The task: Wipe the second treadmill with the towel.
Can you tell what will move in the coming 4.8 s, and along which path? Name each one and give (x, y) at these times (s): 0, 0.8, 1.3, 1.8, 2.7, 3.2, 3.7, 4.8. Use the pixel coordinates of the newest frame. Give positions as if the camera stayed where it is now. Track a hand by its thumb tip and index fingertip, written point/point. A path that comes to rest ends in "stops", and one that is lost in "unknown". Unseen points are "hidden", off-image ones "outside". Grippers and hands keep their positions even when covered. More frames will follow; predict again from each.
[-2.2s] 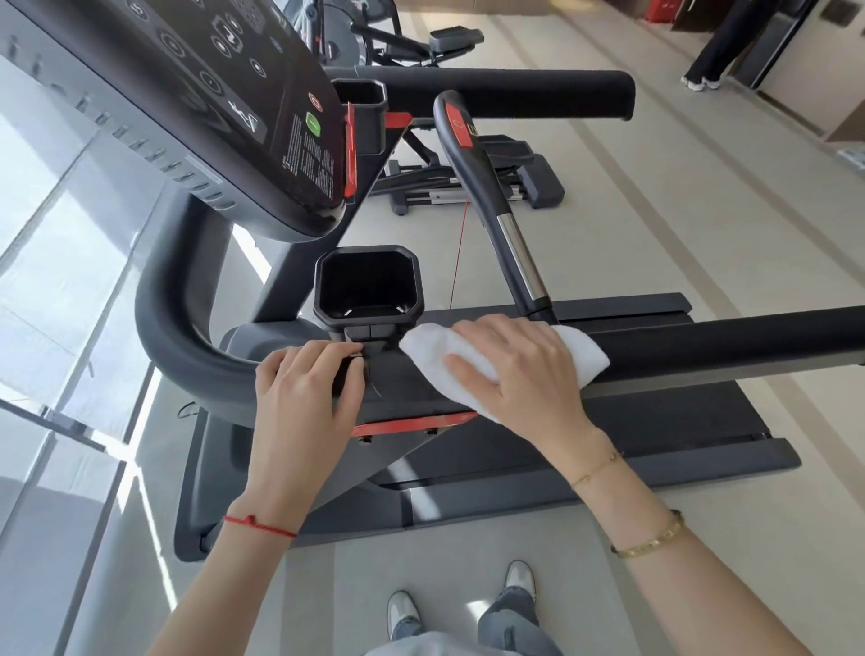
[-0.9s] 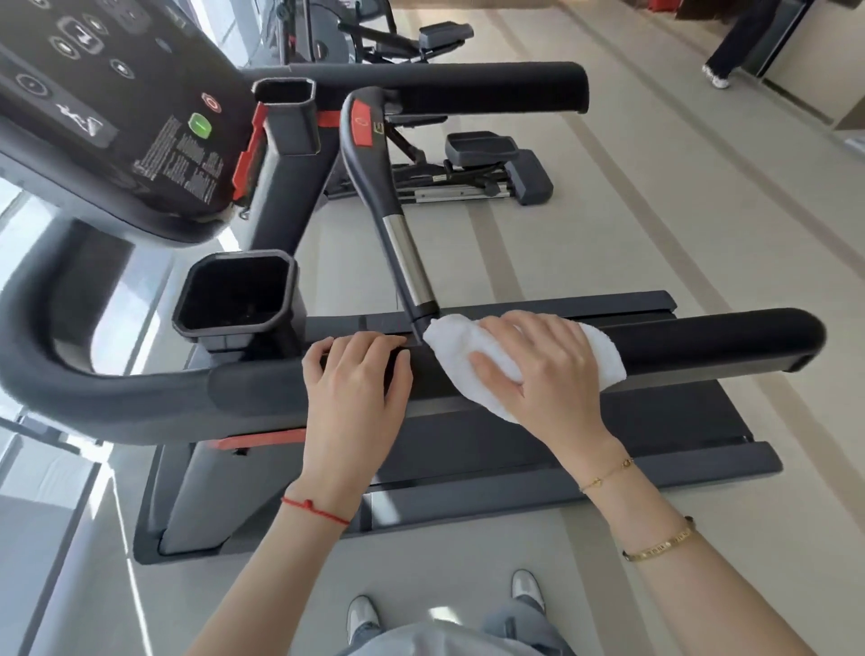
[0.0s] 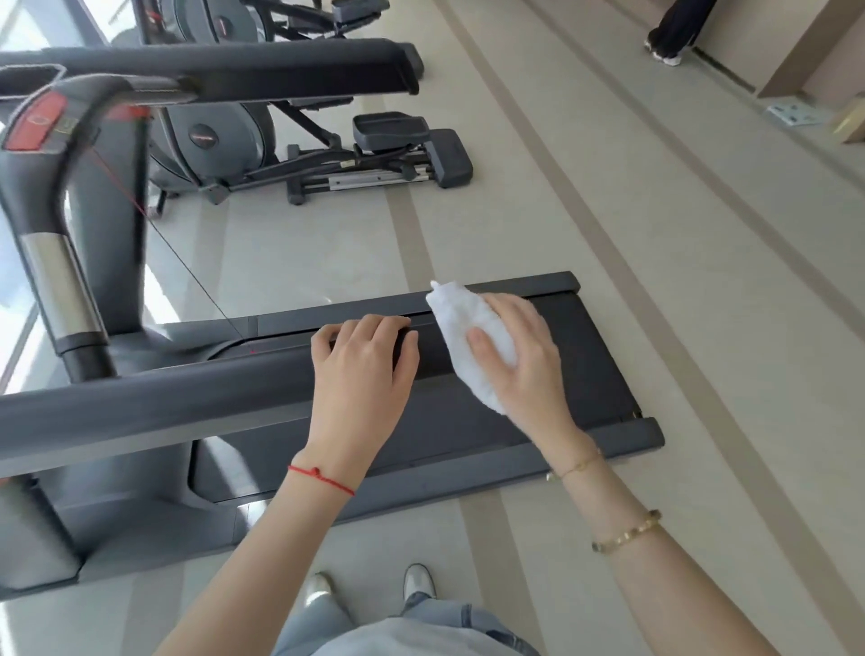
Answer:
white towel: (473, 341) (478, 328) (423, 347) (258, 371) outside outside outside outside
left hand: (403, 332)/(404, 328) (401, 335)/(402, 326) (322, 347)/(332, 348) (135, 383)/(152, 379) outside outside outside outside
right hand: (474, 328)/(477, 302) (470, 302)/(469, 320) (385, 335)/(399, 314) (190, 367)/(227, 339) outside outside outside outside

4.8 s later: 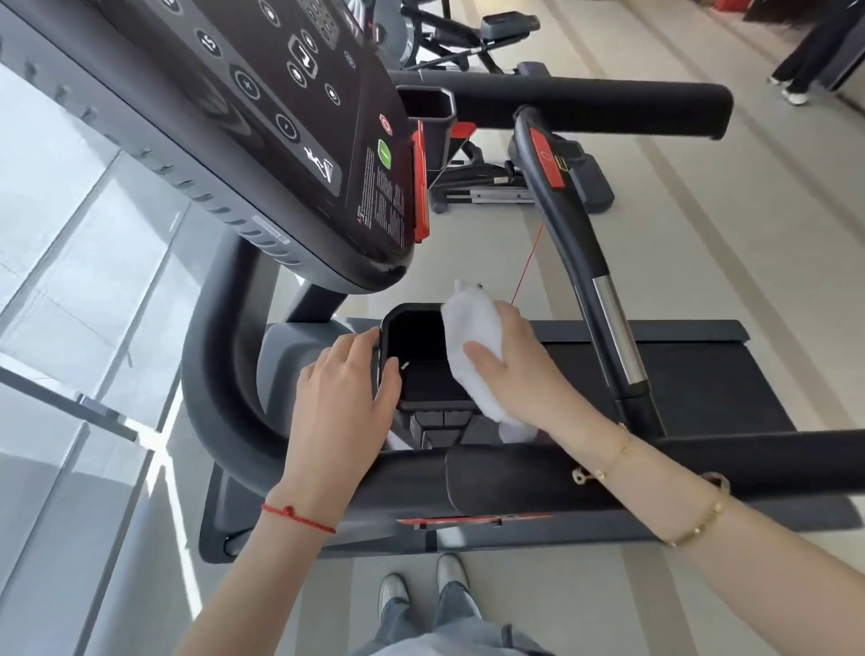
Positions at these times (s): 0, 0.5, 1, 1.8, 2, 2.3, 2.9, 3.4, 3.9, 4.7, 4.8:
white towel: (480, 354) (426, 327) (448, 328) (425, 328) (420, 328) (471, 347) (461, 338) (455, 326) (453, 408) (477, 401) (482, 384)
left hand: (391, 361)/(377, 332) (389, 361)/(378, 342) (392, 364)/(378, 333) (390, 363)/(376, 332) (391, 362)/(377, 332) (392, 362)/(379, 329) (390, 363)/(377, 331) (391, 363)/(377, 330) (348, 381)/(368, 342) (363, 375)/(376, 343) (373, 364)/(380, 333)
right hand: (470, 337)/(486, 298) (427, 317)/(405, 287) (454, 321)/(445, 277) (423, 313)/(405, 283) (412, 314)/(394, 287) (464, 350)/(481, 287) (454, 329)/(460, 285) (454, 324)/(444, 287) (416, 413)/(417, 391) (470, 411)/(463, 394) (474, 380)/(463, 358)

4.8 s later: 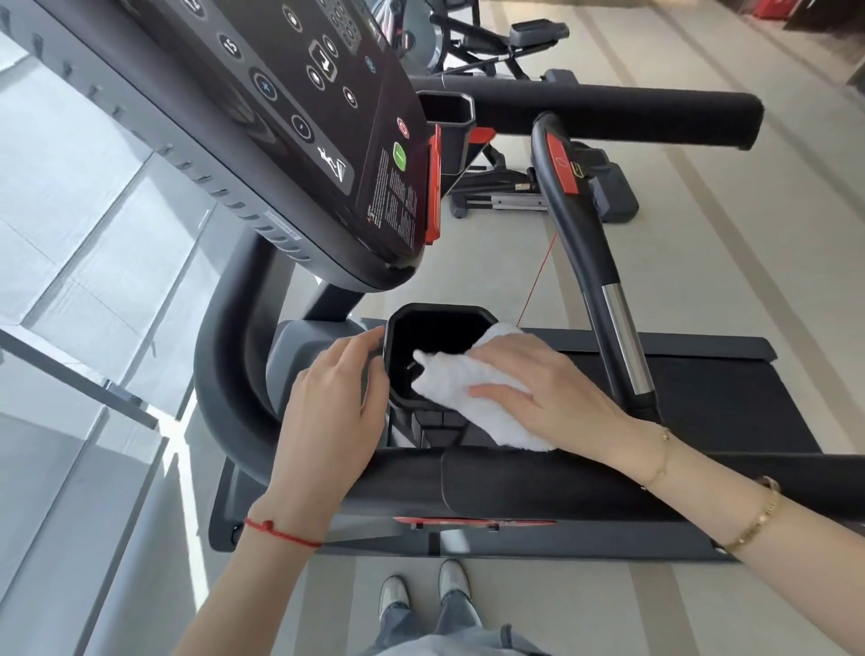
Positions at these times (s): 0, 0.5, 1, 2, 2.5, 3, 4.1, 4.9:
white towel: (482, 387) (449, 329) (469, 332) (480, 360) (474, 354) (437, 336) (474, 347) (427, 336)
left hand: (375, 361)/(384, 332) (400, 357)/(383, 320) (399, 357)/(383, 319) (400, 357)/(388, 319) (396, 358)/(385, 323) stops
right hand: (474, 382)/(465, 360) (449, 320)/(431, 285) (463, 315)/(456, 301) (473, 338)/(486, 310) (472, 342)/(481, 301) (427, 312)/(416, 291) (473, 322)/(477, 296) (410, 318)/(396, 300)

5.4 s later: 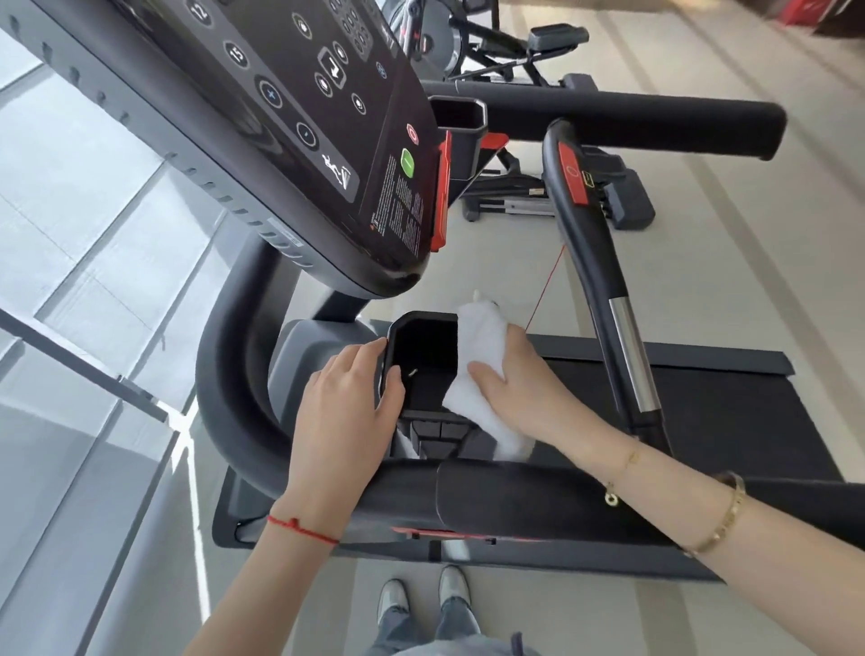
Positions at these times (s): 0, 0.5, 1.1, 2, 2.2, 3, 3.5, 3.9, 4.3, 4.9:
white towel: (482, 372) (493, 403) (464, 418) (435, 335) (445, 336) (465, 348) (475, 362) (453, 335) (464, 339) (474, 348)
left hand: (394, 370)/(384, 343) (369, 377)/(376, 349) (370, 384)/(376, 356) (396, 363)/(385, 329) (398, 362)/(386, 328) stops
right hand: (473, 354)/(493, 330) (480, 383)/(470, 337) (447, 421)/(448, 406) (435, 322)/(428, 296) (437, 323)/(430, 302) (466, 329)/(465, 289) (470, 348)/(485, 298) (443, 320)/(436, 290) (459, 332)/(444, 300) (472, 335)/(459, 302)

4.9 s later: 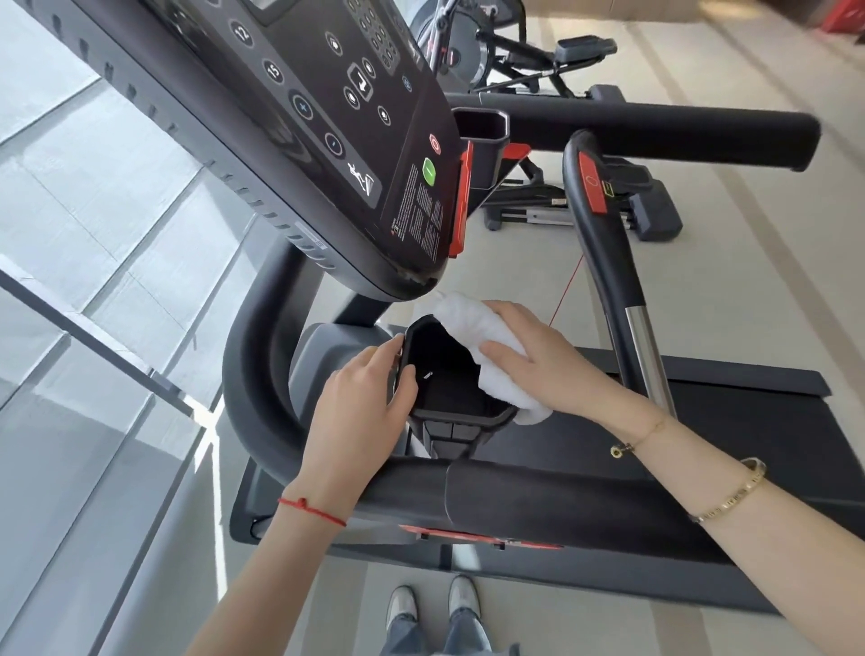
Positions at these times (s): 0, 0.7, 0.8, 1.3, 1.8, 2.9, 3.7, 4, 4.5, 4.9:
white towel: (487, 352) (481, 417) (478, 415) (514, 373) (487, 343) (487, 364) (449, 335) (470, 345) (488, 358) (493, 363)
left hand: (410, 365)/(407, 331) (392, 369)/(402, 345) (395, 368)/(403, 345) (401, 366)/(400, 336) (412, 358)/(401, 320) stops
right hand: (485, 339)/(473, 306) (471, 431)/(458, 404) (463, 424)/(455, 401) (510, 355)/(498, 341) (482, 331)/(464, 300) (480, 348)/(493, 298) (440, 328)/(429, 302) (458, 332)/(446, 305) (480, 346)/(482, 301) (482, 347)/(496, 304)

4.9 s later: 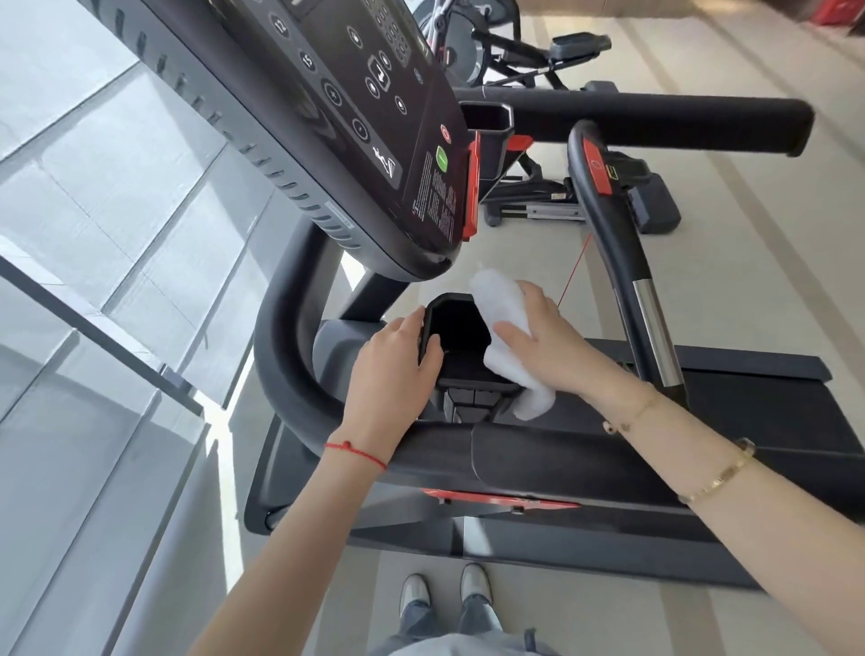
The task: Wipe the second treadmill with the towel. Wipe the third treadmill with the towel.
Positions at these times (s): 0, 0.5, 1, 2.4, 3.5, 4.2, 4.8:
white towel: (508, 338) (502, 344) (470, 313) (637, 595) hidden hidden hidden
left hand: (435, 329)/(425, 303) (433, 329)/(421, 298) (433, 332)/(429, 318) (504, 499)/(534, 465) unknown
right hand: (498, 321)/(510, 283) (500, 337)/(500, 287) (466, 306)/(451, 277) (646, 614)/(678, 548) unknown

